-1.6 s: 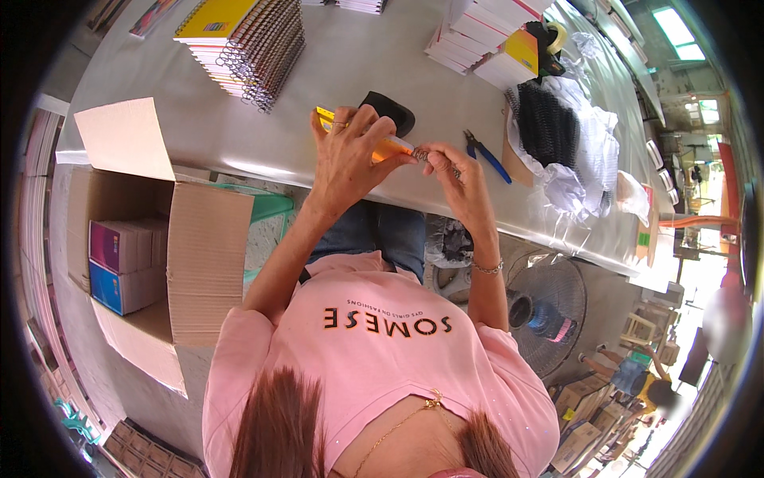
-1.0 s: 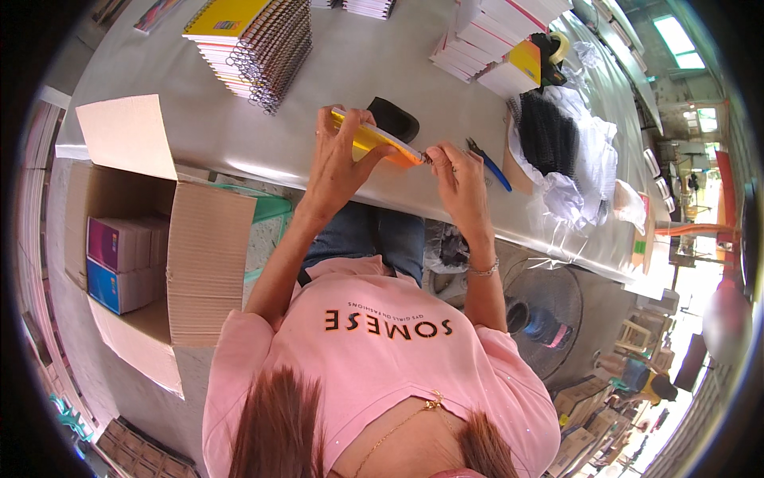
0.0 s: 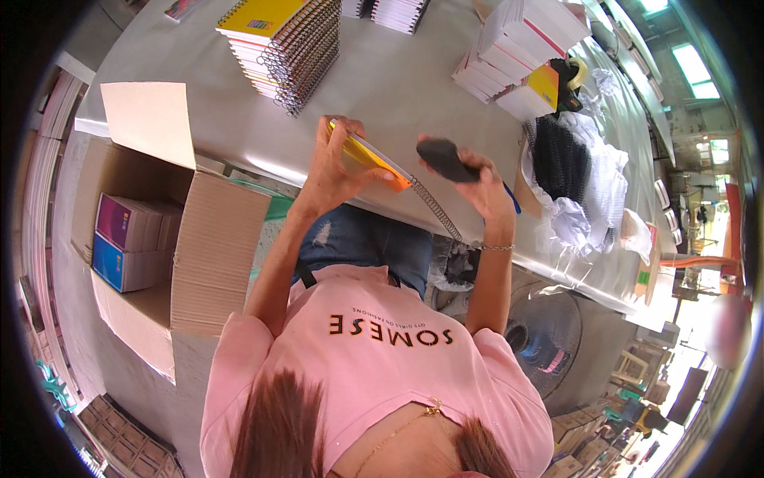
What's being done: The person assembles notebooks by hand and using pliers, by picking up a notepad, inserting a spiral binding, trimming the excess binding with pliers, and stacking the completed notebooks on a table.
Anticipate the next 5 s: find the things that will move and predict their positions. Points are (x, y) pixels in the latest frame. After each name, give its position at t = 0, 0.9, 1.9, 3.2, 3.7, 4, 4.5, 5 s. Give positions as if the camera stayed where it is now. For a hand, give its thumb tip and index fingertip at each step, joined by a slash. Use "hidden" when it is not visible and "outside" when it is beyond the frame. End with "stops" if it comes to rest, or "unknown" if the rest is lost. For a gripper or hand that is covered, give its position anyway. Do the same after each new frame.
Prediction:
yellow-orange notebook: (371, 157) (384, 164) (388, 169) (410, 159) (417, 160) (418, 160) (409, 138) outside
black spiral coil: (433, 206) (437, 212) (420, 197) (418, 146) (423, 151) (423, 148) (415, 114) outside
black rounded pad: (446, 160) (442, 184) (425, 178) (449, 147) stops
blue-handled pliers: (511, 197) (511, 197) (511, 197) (476, 194) (381, 179) (380, 185) (465, 199) (499, 178)
left hand: (391, 179)/(361, 133) (404, 184)/(366, 112) (400, 187)/(378, 115) (392, 147)/(391, 133) (386, 154)/(393, 138) (379, 154)/(390, 141) (379, 128)/(381, 113) outside
right hand: (470, 170)/(449, 165) (453, 206)/(446, 181) (434, 212)/(419, 174) (456, 193)/(482, 169) (377, 198)/(392, 164) (374, 199)/(388, 168) (457, 184)/(458, 168) (490, 177)/(498, 164)

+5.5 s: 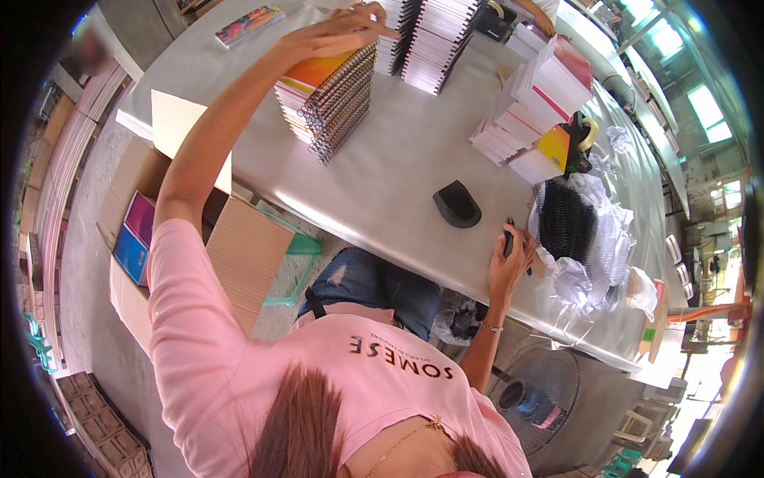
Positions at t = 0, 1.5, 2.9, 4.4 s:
yellow-orange notebook: (554, 146) (554, 146) (518, 182) (404, 208)
left hand: (372, 12)/(374, 8) (287, 40)/(287, 66) (511, 178)/(514, 161) (427, 222)/(419, 204)
right hand: (501, 239)/(508, 227) (504, 237)/(509, 227) (549, 221)/(556, 216) (453, 228)/(455, 219)

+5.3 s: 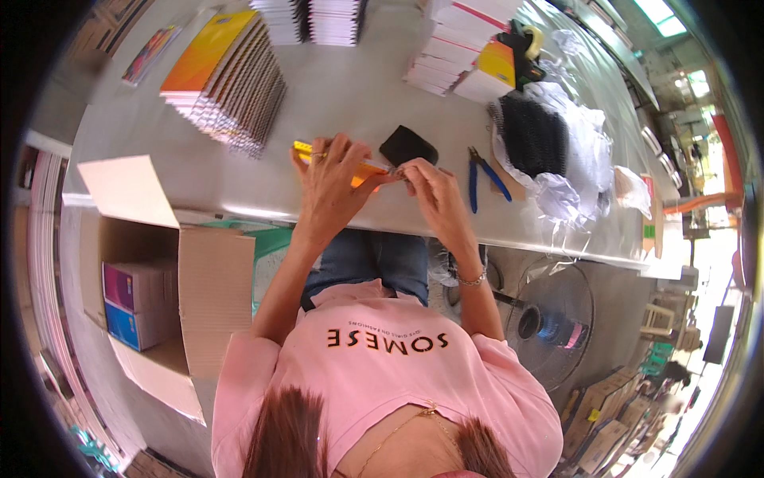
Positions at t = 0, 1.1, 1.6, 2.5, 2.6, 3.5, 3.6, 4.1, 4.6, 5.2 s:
yellow-orange notebook: (352, 167) (318, 159) (305, 168) (343, 183) (342, 184) (349, 178) (352, 177) (353, 178) (348, 177) (336, 170)
black spiral coil: (401, 174) (436, 172) (363, 182) (416, 218) (402, 217) (400, 206) (402, 207) (390, 204) (395, 218) (393, 230)
black rounded pad: (408, 148) (408, 148) (397, 145) (404, 182) (402, 179) (391, 170) (389, 180) (379, 183) (363, 197) (344, 209)
left hand: (377, 177)/(364, 159) (323, 147)/(310, 131) (310, 165)/(294, 148) (362, 197)/(332, 156) (362, 196)/(332, 155) (365, 194)/(324, 134) (365, 194)/(325, 134) (361, 191)/(329, 133) (362, 194)/(335, 136) (363, 201)/(343, 142)
right hand: (402, 179)/(404, 174) (362, 152)/(366, 153) (378, 166)/(390, 158) (402, 207)/(404, 196) (408, 202)/(412, 187) (399, 199)/(400, 184) (398, 194)/(401, 182) (398, 197)/(395, 174) (385, 206)/(376, 182) (380, 213)/(368, 186)

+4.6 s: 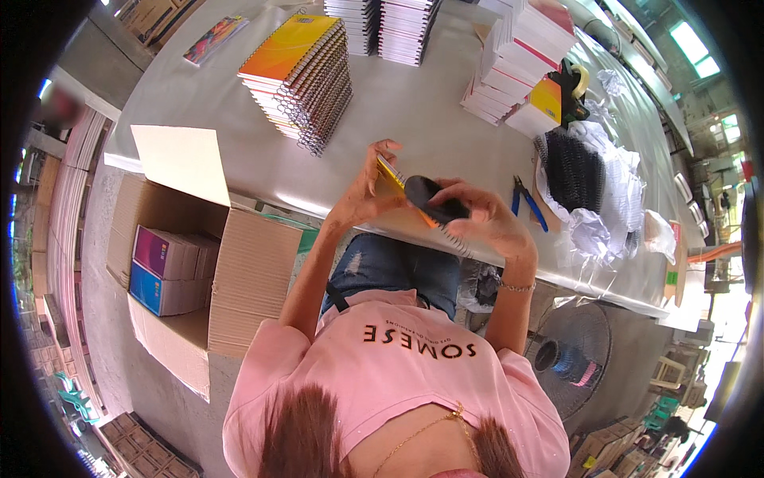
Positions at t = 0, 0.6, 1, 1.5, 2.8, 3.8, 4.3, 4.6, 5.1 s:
yellow-orange notebook: (401, 188) (392, 179) (424, 190) (427, 182) (433, 183) (285, 45) stops
yellow-orange notebook: (547, 98) (547, 98) (547, 98) (547, 98) (547, 98) (547, 98) (557, 96) (548, 94) (565, 99)
black spiral coil: (444, 231) (441, 241) (436, 187) (442, 175) (439, 169) (307, 50) (259, 41) stops
black rounded pad: (433, 200) (421, 205) (448, 164) (444, 158) stops
blue-handled pliers: (524, 200) (524, 200) (524, 200) (524, 201) (423, 222) (509, 205) stops
left hand: (414, 205)/(395, 146) (413, 212)/(402, 154) (417, 189)/(402, 153) (405, 173)/(403, 162) (393, 183)/(405, 163) (247, 55)/(244, 60) (384, 81)/(377, 69) (467, 137)/(469, 126) (504, 169)/(505, 164)
right hand: (438, 217)/(431, 194) (432, 223)/(423, 197) (457, 180)/(472, 155) (506, 202)/(526, 185) (427, 209)/(417, 203) (555, 108)/(559, 109) (554, 108)/(554, 115) (549, 104)/(548, 111) (561, 112)/(567, 114)

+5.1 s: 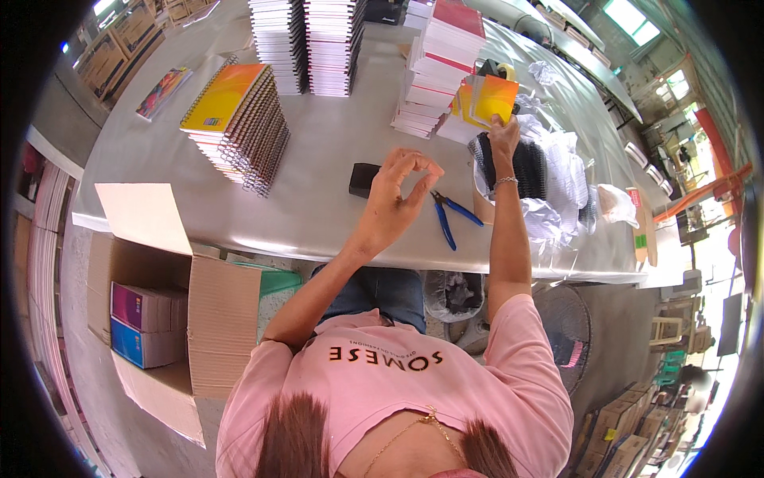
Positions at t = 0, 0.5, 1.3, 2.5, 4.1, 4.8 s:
yellow-orange notebook: (493, 100) (458, 144) (368, 215) (357, 219) (350, 210) (348, 209)
left hand: (434, 179)/(434, 174) (427, 157)/(420, 134) (402, 229)/(378, 204) (388, 226)/(372, 209) (393, 226)/(372, 207) (376, 214)/(359, 189)
right hand: (493, 114)/(501, 115) (460, 174)/(465, 165) (548, 183)/(549, 182) (401, 225)/(408, 214) (407, 220)/(403, 204) (402, 213)/(403, 208)

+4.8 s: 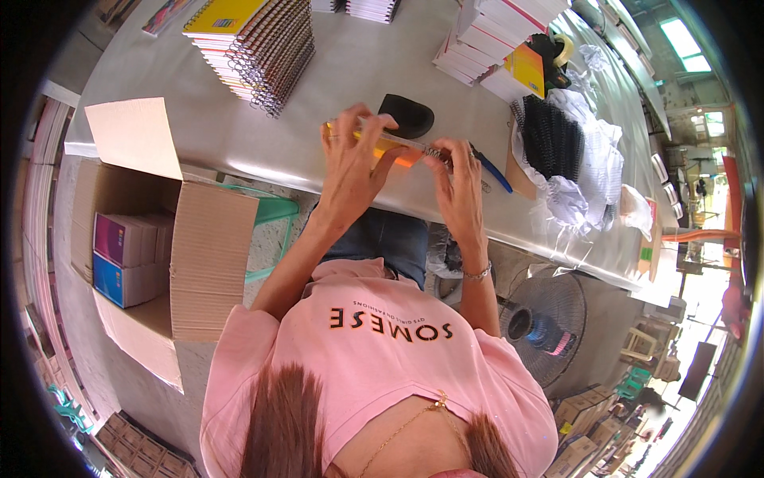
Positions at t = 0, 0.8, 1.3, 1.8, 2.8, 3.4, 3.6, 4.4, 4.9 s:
yellow-orange notebook: (382, 145) (350, 152) (361, 152) (373, 155) (376, 155) (380, 165) (387, 168) (396, 173) (404, 151)
black spiral coil: (444, 159) (415, 192) (416, 191) (426, 195) (406, 180) (410, 198) (406, 185) (405, 177) (419, 147)
black rounded pad: (407, 116) (399, 116) (413, 155) (426, 143) (419, 154) (414, 170) (415, 156) (417, 139) (439, 135)
left hand: (402, 154)/(389, 123) (361, 164)/(334, 123) (376, 170)/(346, 123) (389, 174)/(357, 105) (386, 171)/(361, 105) (384, 175)/(377, 116) (387, 178)/(383, 118) (392, 178)/(388, 126) (379, 141)/(378, 131)
right hand: (432, 159)/(434, 153) (383, 135)/(407, 108) (427, 164)/(431, 170) (417, 173)/(427, 139) (419, 183)/(416, 157) (428, 205)/(413, 174) (424, 188)/(413, 161) (417, 165)/(416, 131) (480, 173)/(498, 157)

